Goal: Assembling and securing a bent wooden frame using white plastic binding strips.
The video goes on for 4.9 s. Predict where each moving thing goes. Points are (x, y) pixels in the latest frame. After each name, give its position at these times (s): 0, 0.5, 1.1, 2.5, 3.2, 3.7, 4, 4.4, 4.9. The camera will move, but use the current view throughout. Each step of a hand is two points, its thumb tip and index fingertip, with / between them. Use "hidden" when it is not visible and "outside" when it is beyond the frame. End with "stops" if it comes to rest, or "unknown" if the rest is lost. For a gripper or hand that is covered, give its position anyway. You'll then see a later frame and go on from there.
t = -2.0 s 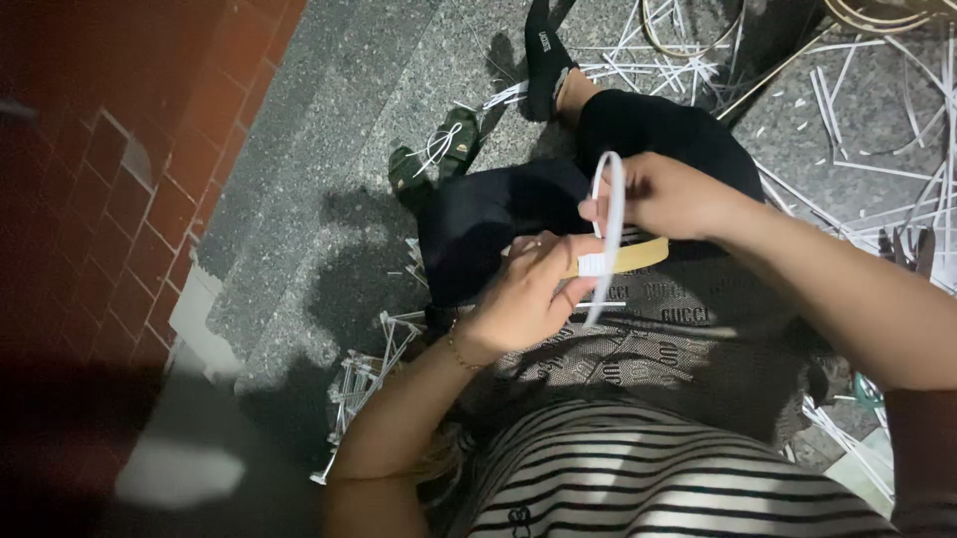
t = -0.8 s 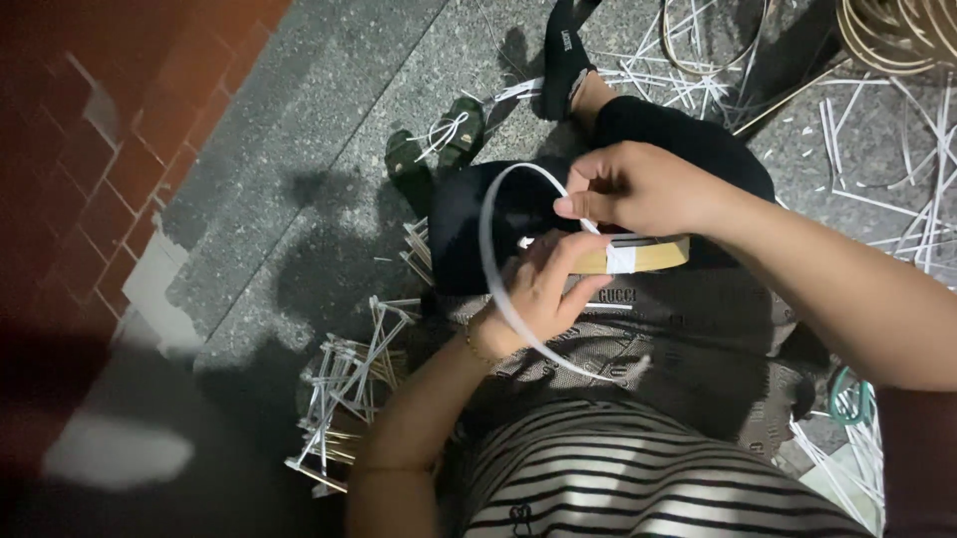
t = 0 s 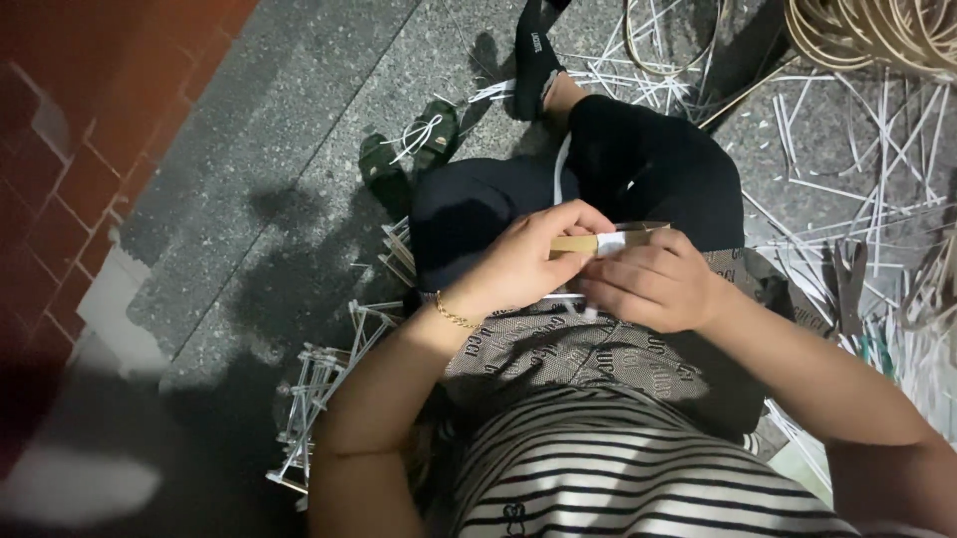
bent wooden frame: (601, 242) (627, 246) (620, 233) (627, 239) (625, 242) (622, 243) (621, 243) (618, 221) (628, 219)
white plastic binding strip: (562, 167) (711, 178) (616, 277) (729, 93) (714, 64) (647, 54) (625, 101) (578, 111) (653, 371)
left hand: (588, 253)/(605, 232) (617, 267)/(617, 232) (603, 253)/(609, 225) (642, 254)/(613, 221) (638, 250)/(609, 214) (639, 248)/(607, 214) (630, 240)/(600, 207) (613, 222)/(583, 191) (605, 210)/(583, 182)
right hand: (602, 286)/(594, 284) (622, 194)/(623, 215) (630, 285)/(617, 272) (646, 205)/(640, 193) (631, 214)/(626, 199) (629, 227)/(616, 205) (631, 217)/(620, 194) (631, 263)/(620, 249) (744, 252)/(753, 221)

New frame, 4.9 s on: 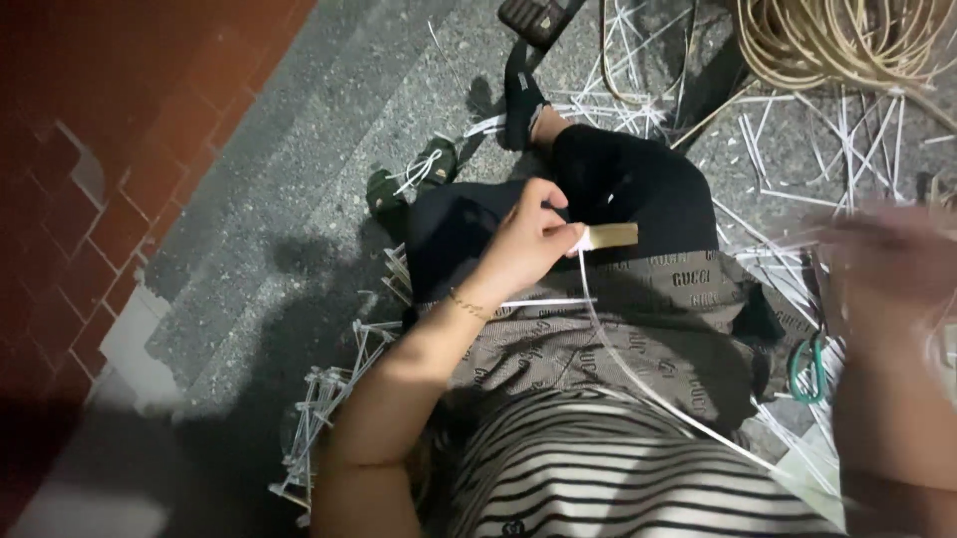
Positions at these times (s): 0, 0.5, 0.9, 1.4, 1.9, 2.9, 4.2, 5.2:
bent wooden frame: (598, 236) (586, 243) (564, 181) (670, 269) (672, 238) (573, 179) (624, 216) (648, 216)
white plastic binding strip: (636, 381) (718, 247) (759, 227) (822, 369) (843, 311) (649, 201) (672, 294) (614, 270)
left hand: (576, 229)/(554, 204) (580, 237)/(556, 214) (629, 246)/(625, 229) (639, 293)/(650, 250) (621, 239)/(655, 214) (554, 247)/(558, 237) (605, 253)/(601, 239) (608, 263)/(606, 256)
right hand: (705, 257)/(708, 227) (614, 238)/(612, 236) (695, 219)/(685, 200) (742, 322)/(715, 314) (756, 287)/(729, 289) (867, 162)/(860, 140) (625, 270)/(615, 253) (631, 239)/(644, 244)

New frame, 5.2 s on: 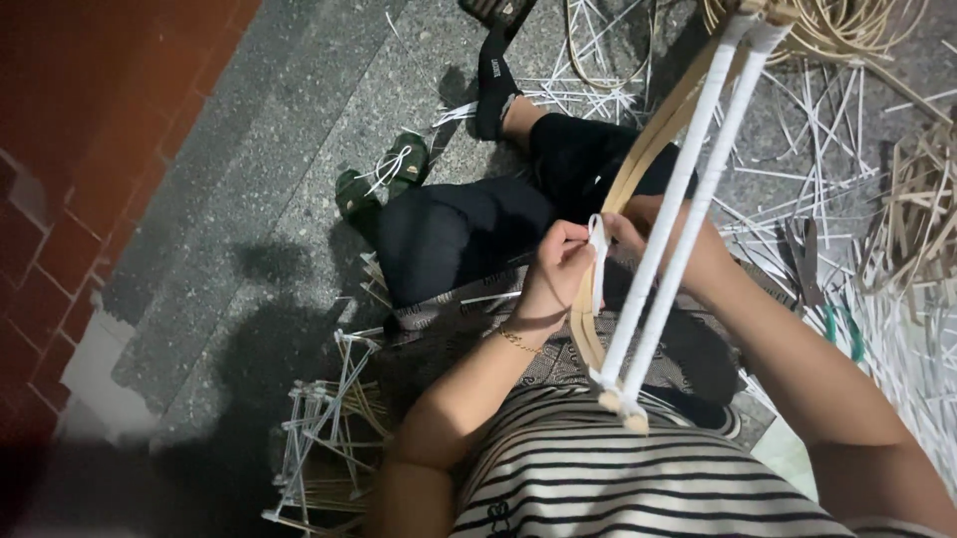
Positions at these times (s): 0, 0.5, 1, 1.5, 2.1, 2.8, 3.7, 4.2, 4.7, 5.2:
bent wooden frame: (628, 194) (608, 206) (611, 206) (575, 208) (566, 206) (584, 219) (579, 306) (581, 193) (606, 192) (603, 177)
white plastic binding strip: (598, 254) (636, 192) (571, 236) (619, 193) (614, 239) (604, 224) (625, 273) (669, 223) (673, 217) (672, 216)
green-handled scissors: (819, 291) (819, 291) (819, 291) (819, 291) (819, 291) (819, 291) (819, 291) (814, 281) (793, 310) (687, 289)
left hand: (591, 247)/(589, 240) (592, 246)/(584, 244) (583, 249)/(580, 245) (565, 236)/(564, 227) (548, 237)/(549, 231) (567, 249)/(567, 241) (597, 266)/(607, 275) (582, 220)/(591, 224) (597, 212)/(616, 197) (594, 214)/(612, 196)
right hand: (612, 221)/(626, 225) (647, 193)/(643, 201) (647, 187)/(638, 193) (609, 223)/(607, 214) (683, 233)/(687, 213) (614, 247)/(616, 230) (622, 279)/(614, 283) (795, 331)/(837, 288) (765, 340)/(783, 291) (678, 337)/(706, 281)

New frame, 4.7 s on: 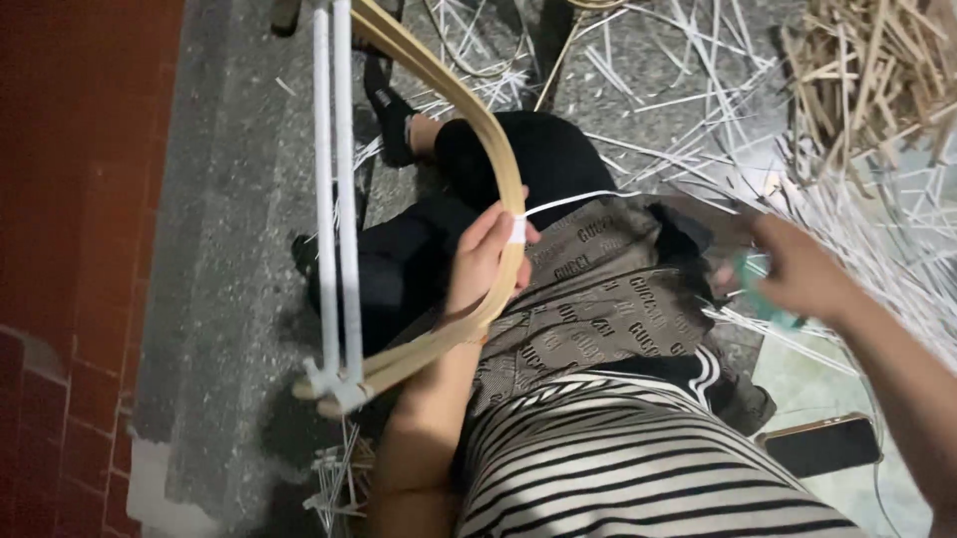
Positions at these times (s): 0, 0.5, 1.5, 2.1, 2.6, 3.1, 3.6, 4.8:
bent wooden frame: (510, 194) (502, 182) (417, 151) (456, 219) (457, 258) (473, 258) (457, 272) (476, 269)
white plastic binding strip: hidden hidden hidden (599, 49) (465, 163) (559, 349) (526, 326) (444, 179)
green-handled scissors: (733, 247) (615, 262) (731, 237) stops
left hand: (505, 217)/(524, 195) (503, 220)/(520, 195) (399, 238)/(415, 246) (424, 246)/(415, 202) (441, 269)/(438, 255) (461, 290)/(444, 266) (448, 285)/(447, 262) (463, 288)/(463, 285)
right hand: (719, 283)/(727, 227) (627, 308)/(640, 244) (721, 218)/(742, 215) (570, 95)/(572, 84) (461, 198)/(464, 196) (487, 288)/(492, 289) (476, 300)/(476, 292) (453, 229)/(466, 235)

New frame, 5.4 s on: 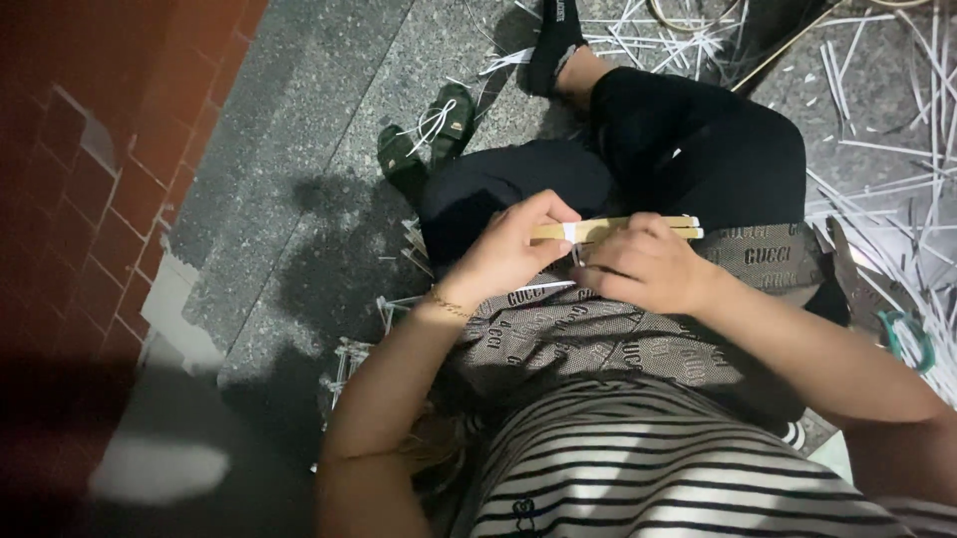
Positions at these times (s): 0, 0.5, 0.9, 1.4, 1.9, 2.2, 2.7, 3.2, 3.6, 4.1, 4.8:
bent wooden frame: (601, 230) (580, 236) (595, 232) (593, 231) (501, 91) (567, 186) (591, 238) (589, 248) (592, 248) (576, 223) (610, 195)
white plastic binding strip: (576, 254) (588, 224) (574, 234) (597, 161) (465, 123) (588, 208) (619, 175) (617, 176) (615, 179) (630, 199) (628, 189)
left hand: (566, 240)/(570, 220) (573, 250)/(574, 230) (576, 246)/(580, 219) (578, 243)/(577, 218) (486, 139)/(488, 121) (544, 201)/(565, 195) (574, 212)/(600, 225) (576, 209)/(604, 227) (581, 205)/(607, 231) (574, 198)/(596, 207) (585, 204)/(607, 217)
right hand: (597, 273)/(574, 270) (592, 228)/(594, 224) (612, 193)/(631, 194) (592, 191)/(598, 190) (854, 29)/(830, 28) (625, 234)/(620, 237) (622, 182)/(621, 178) (615, 197)/(616, 196) (611, 201)/(614, 191) (639, 231)/(638, 223) (625, 218)/(639, 199)

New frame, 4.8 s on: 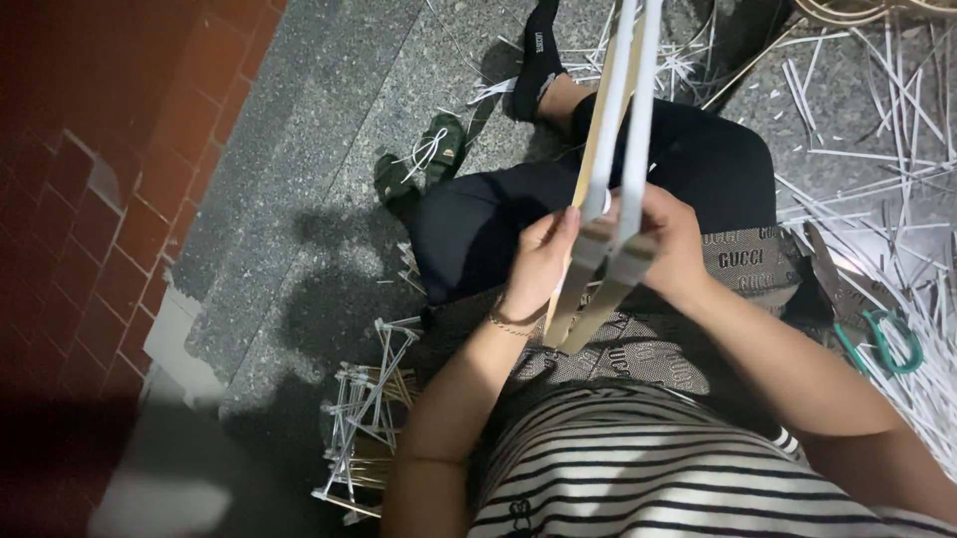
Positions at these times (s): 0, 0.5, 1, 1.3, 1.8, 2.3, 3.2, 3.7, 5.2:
bent wooden frame: (591, 209) (588, 216) (589, 216) (591, 222) (585, 207) (606, 198) (660, 191) (673, 218) (536, 128)
white plastic binding strip: (606, 202) (586, 226) (572, 229) (584, 225) (609, 219) (613, 206) (655, 267) (692, 262) hidden
green-handled scissors: (858, 311) (858, 311) (858, 311) (858, 311) (858, 311) (858, 311) (859, 289) (856, 300) (804, 342)
left hand: (568, 219)/(590, 230) (570, 226)/(586, 225) (555, 217)/(581, 226) (576, 232)/(595, 240) (574, 220)/(590, 221) (569, 214)/(586, 217) (653, 213)/(673, 212) (673, 214)/(686, 214) (530, 201)/(510, 195)
right hand: (605, 228)/(616, 210) (599, 203)/(602, 203) (603, 225)/(605, 224) (602, 226)/(588, 217) (616, 230)/(618, 211) (595, 258)/(596, 236) (845, 347)/(871, 297) (854, 344)/(896, 299) (826, 232)/(843, 214)

